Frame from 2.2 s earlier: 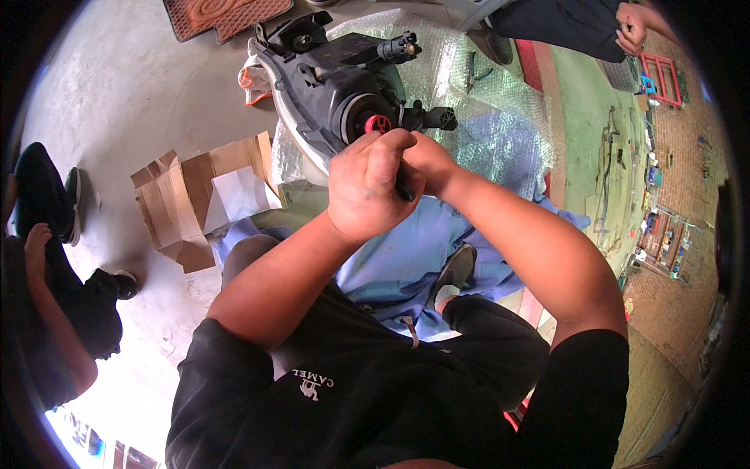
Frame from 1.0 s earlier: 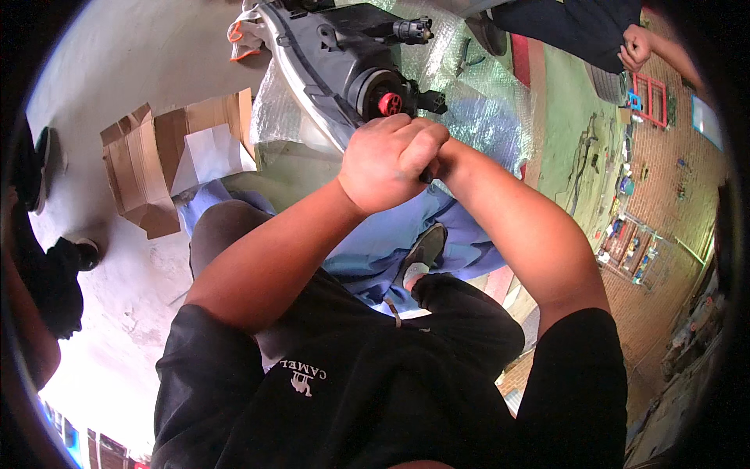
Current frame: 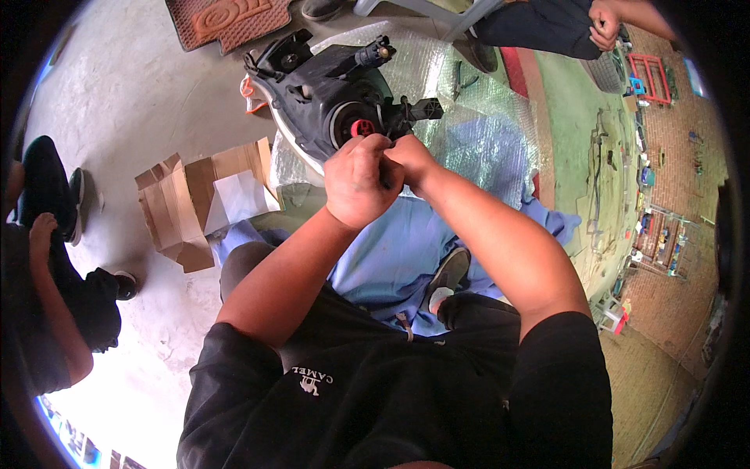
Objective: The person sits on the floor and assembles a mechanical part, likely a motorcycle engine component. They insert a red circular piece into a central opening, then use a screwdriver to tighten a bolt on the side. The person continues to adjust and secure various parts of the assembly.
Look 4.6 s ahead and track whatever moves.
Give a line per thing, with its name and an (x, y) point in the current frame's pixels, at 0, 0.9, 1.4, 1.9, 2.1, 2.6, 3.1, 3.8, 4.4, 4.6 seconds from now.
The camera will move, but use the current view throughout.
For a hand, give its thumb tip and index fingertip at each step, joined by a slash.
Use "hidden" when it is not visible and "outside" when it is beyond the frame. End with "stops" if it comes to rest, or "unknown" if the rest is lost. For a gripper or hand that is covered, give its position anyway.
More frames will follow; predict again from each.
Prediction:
black headlight assembly: (330, 101) (324, 97) (331, 97) (340, 98) (359, 111) (373, 135) (346, 138) (341, 147) (335, 137) (330, 140)
left hand: (387, 158)/(384, 138) (395, 158)/(391, 136) (396, 159)/(393, 140) (391, 169)/(391, 151) (373, 182)/(373, 168) (357, 210)/(361, 199) (362, 229)/(370, 213) (376, 261)/(388, 220) (366, 182)/(359, 163) (365, 178)/(361, 159)
right hand: (374, 159)/(372, 158) (378, 160)/(381, 160) (383, 160)/(382, 163) (392, 157)/(398, 165) (445, 177)/(449, 190) (421, 190)/(426, 176) (383, 160)/(367, 168) (390, 161)/(375, 171) (388, 170)/(376, 176) (388, 173)/(383, 181)

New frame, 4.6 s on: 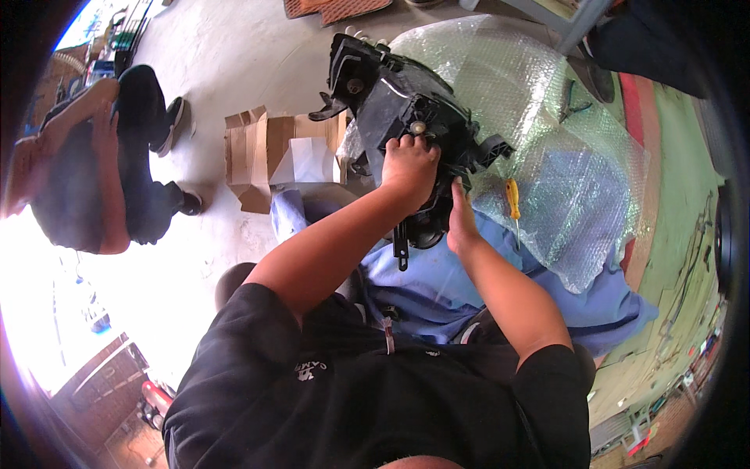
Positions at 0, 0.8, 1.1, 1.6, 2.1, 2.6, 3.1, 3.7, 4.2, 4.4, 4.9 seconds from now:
left hand: (429, 176)/(430, 154) (436, 180)/(448, 147) (428, 185)/(435, 153) (435, 180)/(439, 152) (436, 184)/(433, 163) (422, 205)/(431, 185) (411, 210)/(423, 205) (313, 96)/(298, 94) (304, 66)/(307, 77) (310, 65)/(322, 76) (307, 68)/(328, 77)
right hand: (458, 178)/(459, 189) (447, 186)/(447, 183) (445, 188)/(446, 181) (449, 187)/(452, 179) (466, 191)/(466, 183) (425, 233)/(434, 220) (422, 220)/(433, 195) (440, 207)/(441, 195) (514, 178)/(500, 168) (516, 158)/(497, 148) (497, 148)/(489, 172)

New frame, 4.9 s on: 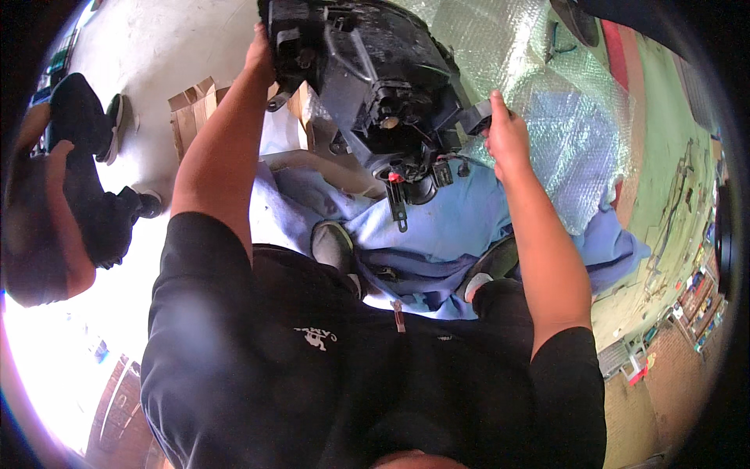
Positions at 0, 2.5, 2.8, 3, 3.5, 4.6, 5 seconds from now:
black headlight assembly: (377, 84) hidden (585, 235) (573, 230) (569, 226) (559, 194) (556, 189)
small black plastic bracket: (387, 273) hidden hidden hidden hidden (448, 179) (454, 171)
left hand: (256, 24)/(280, 30) (432, 147)/(434, 129) (405, 209)/(406, 201) (391, 283)/(386, 278) (379, 272)/(377, 269) (436, 134)/(464, 166) (447, 149)/(466, 162)

